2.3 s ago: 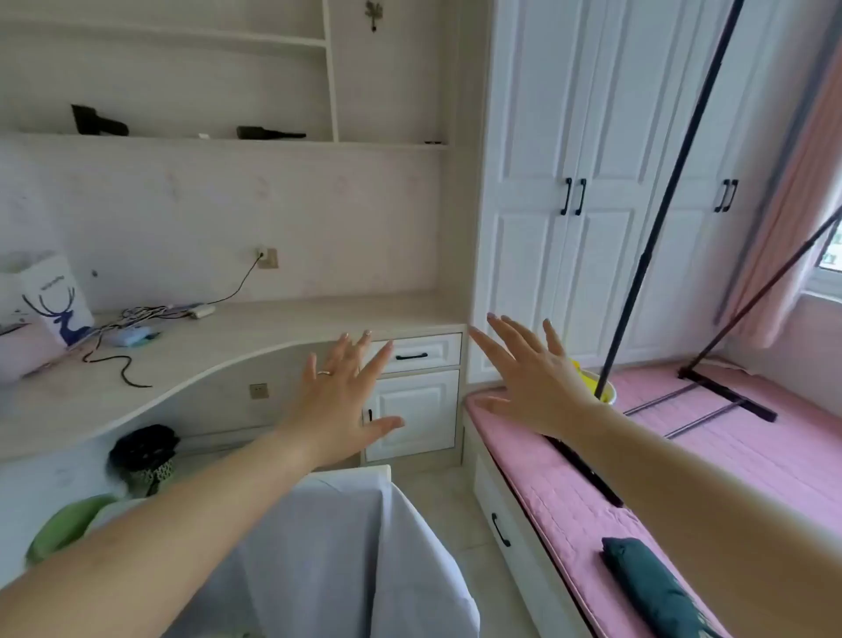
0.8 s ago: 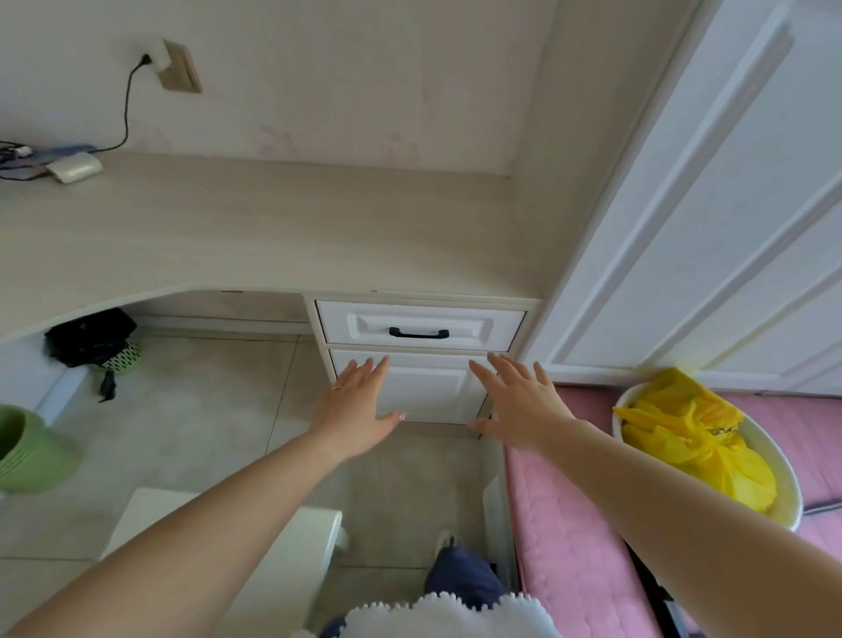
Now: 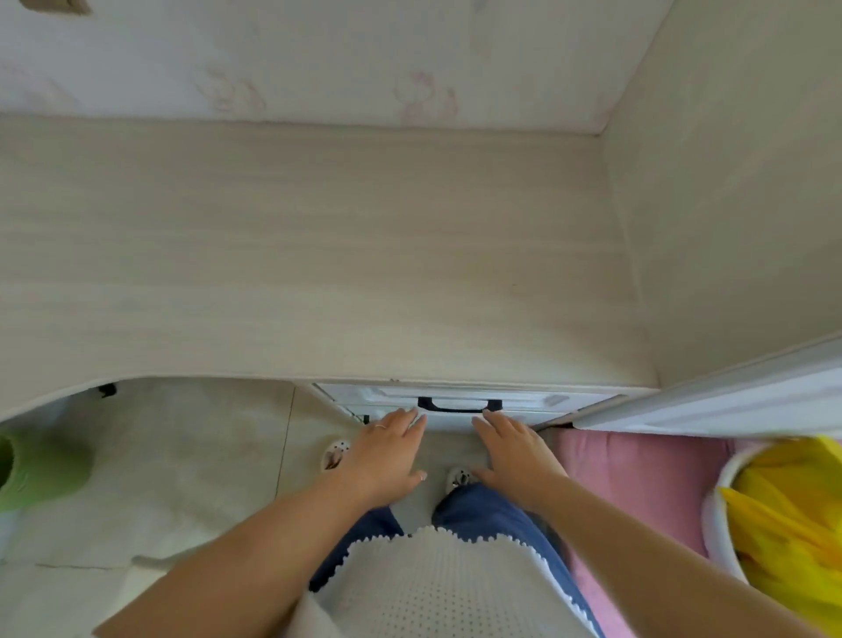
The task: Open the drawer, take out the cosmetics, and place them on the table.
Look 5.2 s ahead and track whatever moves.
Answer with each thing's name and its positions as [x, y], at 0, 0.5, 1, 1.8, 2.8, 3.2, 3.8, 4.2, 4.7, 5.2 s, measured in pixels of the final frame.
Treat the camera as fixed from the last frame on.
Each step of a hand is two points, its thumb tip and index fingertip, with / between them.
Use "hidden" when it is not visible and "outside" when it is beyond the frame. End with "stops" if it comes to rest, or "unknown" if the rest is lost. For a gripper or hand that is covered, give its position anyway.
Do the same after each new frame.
white drawer with black handle: [460, 399] [460, 399] [452, 397] [446, 512] [414, 579] [415, 617] [429, 621] stops
light blue cosmetic tube: hidden hidden hidden [340, 595] [340, 595] [340, 595] [340, 595] [413, 549] [418, 538] [254, 543]
small coral lip gloss bottle: hidden hidden hidden [407, 538] [407, 538] [407, 538] [407, 538] [459, 498] [468, 492] [362, 497]
left hand: [426, 466]/[423, 405] [425, 448]/[440, 400] [430, 449]/[443, 411] [413, 580]/[440, 542] [381, 576]/[375, 542] [378, 627]/[386, 577] [429, 490]/[453, 456] [438, 478]/[454, 459] [452, 478]/[461, 451] [353, 407]/[361, 390]
right hand: [469, 461]/[472, 409] [444, 435]/[460, 399] [454, 439]/[464, 413] [461, 572]/[462, 540] [419, 581]/[434, 555] [417, 622]/[434, 597] [492, 503]/[499, 475] [491, 483]/[504, 465] [496, 466]/[508, 460] [402, 447]/[426, 438]

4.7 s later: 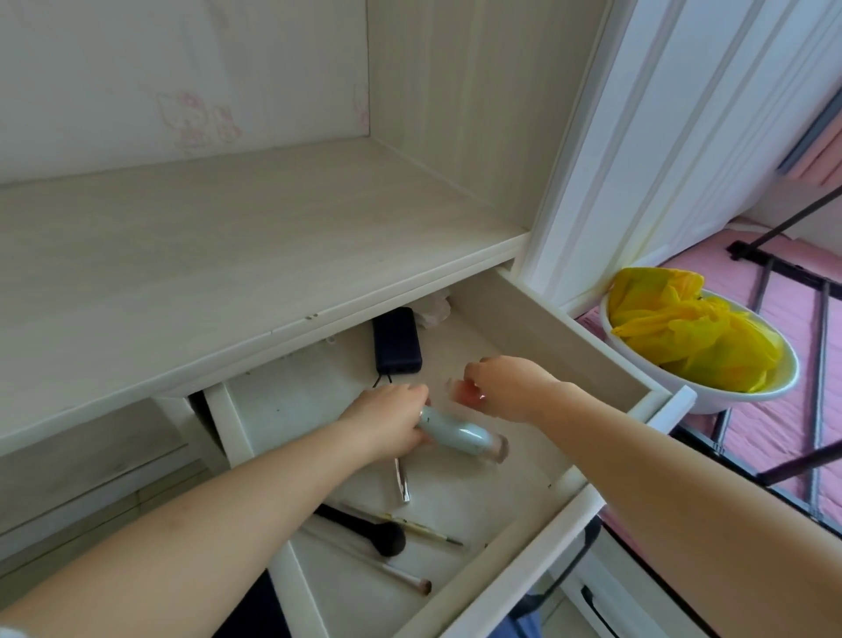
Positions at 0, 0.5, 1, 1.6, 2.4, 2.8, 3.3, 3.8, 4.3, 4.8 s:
light blue cosmetic tube: [458, 434] [256, 367] outside outside outside stops
small coral lip gloss bottle: [466, 392] [371, 318] outside outside outside stops
thin yellowish makeup brush: [408, 525] [408, 525] [408, 525] [408, 525] [408, 525] [408, 525] [408, 525] [408, 525] [421, 536] [410, 491]
silver cosmetic pen: [401, 476] [401, 476] [401, 476] [401, 476] [401, 476] [401, 476] [401, 476] [400, 461] [411, 462] [430, 394]
left hand: [438, 429]/[428, 401] [284, 289]/[284, 269] outside outside outside outside [322, 430]/[346, 384] [362, 498]/[380, 480] [368, 480]/[376, 479] [346, 441]/[351, 450]
right hand: [467, 387]/[473, 381] [374, 314]/[392, 313] outside outside outside outside [352, 341]/[337, 301] [391, 438]/[418, 430] [406, 454]/[418, 450] [422, 389]/[430, 399]

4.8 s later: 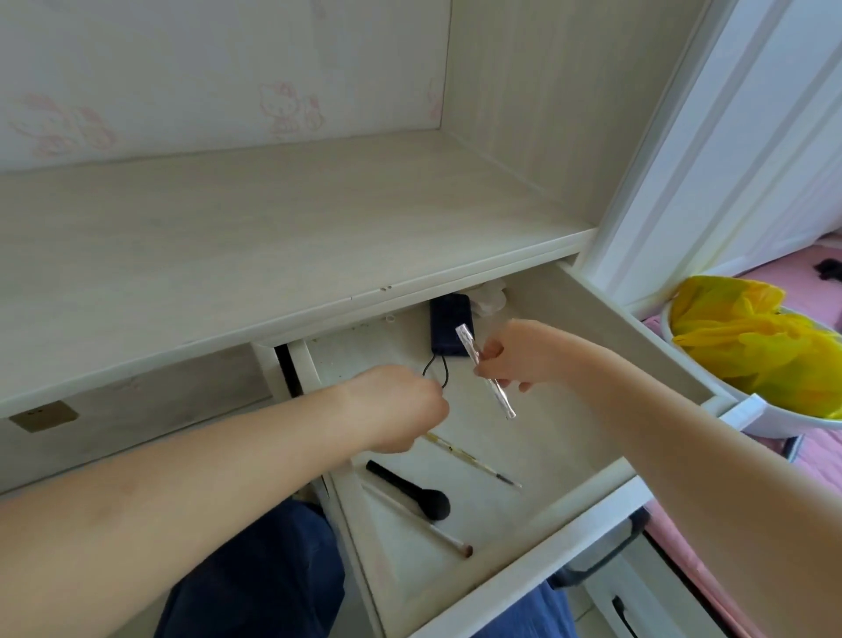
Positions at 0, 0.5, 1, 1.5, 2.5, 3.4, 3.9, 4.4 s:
thin yellowish makeup brush: [463, 455] [307, 247] [33, 213] outside outside [6, 228] stops
silver cosmetic pen: [485, 372] [375, 220] [111, 199] [44, 207] [70, 215] stops
black powder brush: [410, 489] [410, 489] [410, 489] [410, 489] [410, 489] [410, 489] [418, 455] [426, 423]
slim pale pink eyeshadow brush: [421, 522] [421, 522] [421, 522] [421, 522] [421, 522] [421, 522] [428, 526] [404, 461]
left hand: [405, 405]/[410, 414] [270, 307]/[270, 294] [28, 261]/[6, 236] outside/[5, 228] [11, 227]/[9, 217] [407, 451]/[415, 434] unknown
right hand: [478, 367]/[485, 378] [374, 211]/[370, 215] [110, 198]/[111, 193] [44, 209]/[57, 226] [47, 189]/[51, 176] [422, 490]/[442, 483] [409, 506]/[411, 488] [446, 451]/[439, 446]

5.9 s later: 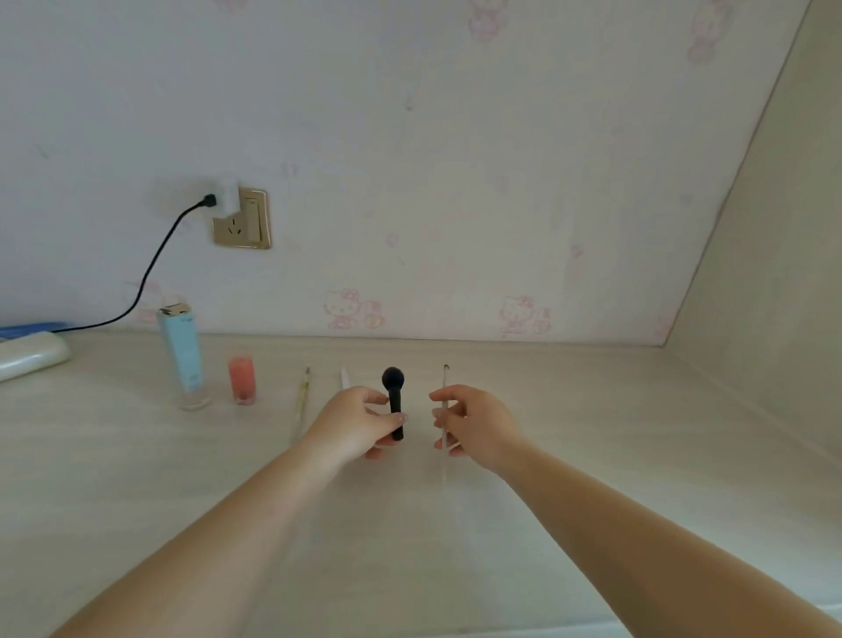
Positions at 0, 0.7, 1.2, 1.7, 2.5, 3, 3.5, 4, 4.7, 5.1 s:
black powder brush: [395, 401] [387, 388] [388, 390] [383, 382] stops
slim pale pink eyeshadow brush: [445, 418] [428, 407] [422, 411] [413, 392] stops
left hand: [403, 413]/[389, 398] [391, 398]/[384, 393] [402, 391]/[381, 375] [483, 456]/[465, 438] outside unknown
right hand: [443, 411]/[428, 398] [418, 389]/[416, 367] [412, 385]/[418, 362] [561, 461]/[541, 436] outside outside outside outside outside/[737, 541] outside/[733, 549]

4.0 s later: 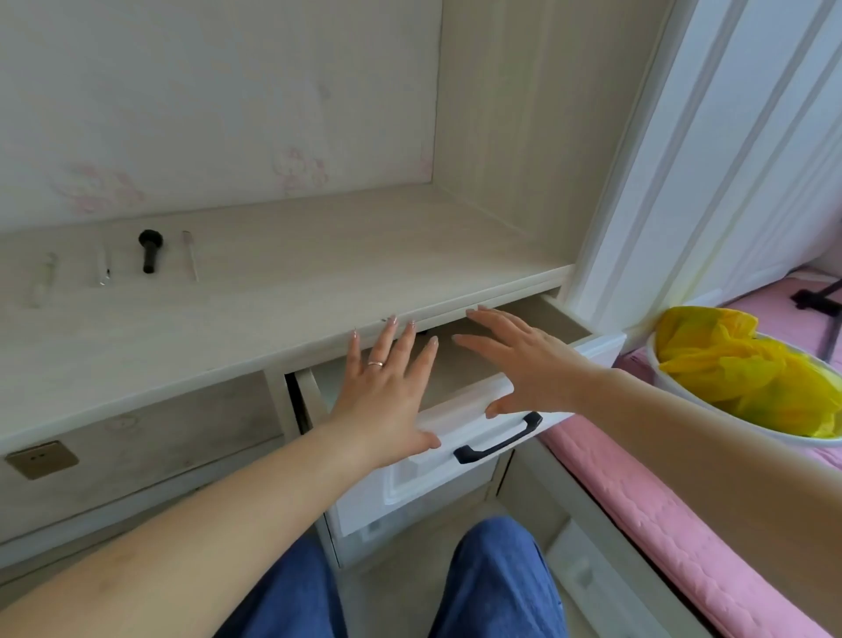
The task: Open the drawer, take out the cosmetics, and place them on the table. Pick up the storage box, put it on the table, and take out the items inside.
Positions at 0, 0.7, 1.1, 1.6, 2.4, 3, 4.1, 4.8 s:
white drawer with black handle: [476, 428] [442, 370] [430, 365] [433, 365] [433, 365] [433, 365] [433, 365] hidden
left hand: [446, 430]/[434, 328] [399, 364]/[377, 271] [385, 346]/[374, 278] [383, 344]/[374, 279] [358, 264]/[359, 244] [225, 122]/[217, 105] unknown
right hand: [481, 412]/[454, 329] [432, 355]/[426, 275] [428, 345]/[429, 283] [429, 343]/[429, 283] [384, 256]/[388, 216] [264, 119]/[259, 100] unknown

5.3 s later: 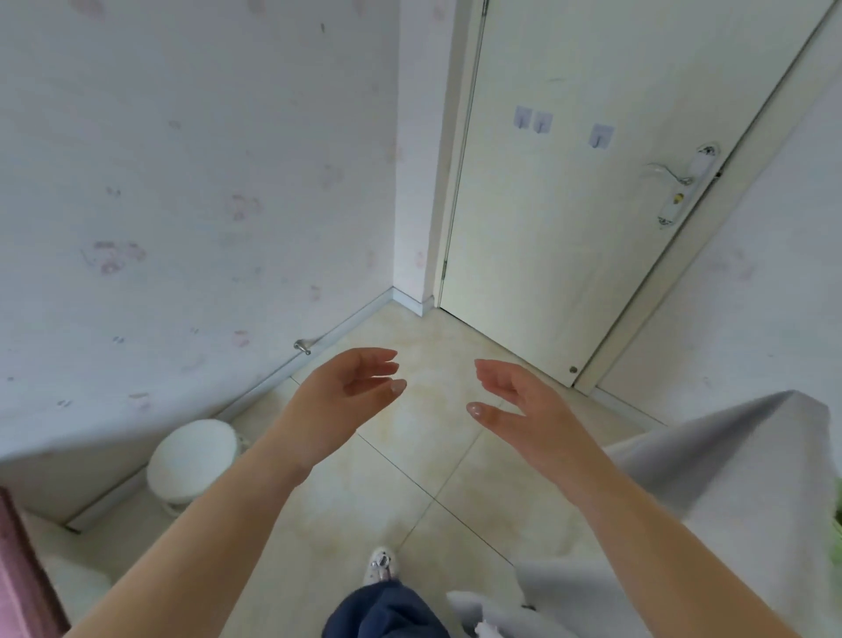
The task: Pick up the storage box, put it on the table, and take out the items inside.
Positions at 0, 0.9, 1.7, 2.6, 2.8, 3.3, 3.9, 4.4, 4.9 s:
clear storage box with blue handle: outside outside outside outside outside outside outside outside [813, 372]
left hand: [400, 382]/[400, 355] [584, 192]/[594, 185] outside outside outside outside outside outside outside
right hand: [467, 408]/[474, 364] [608, 213]/[630, 196] outside outside outside outside outside outside [821, 317]/[831, 338]

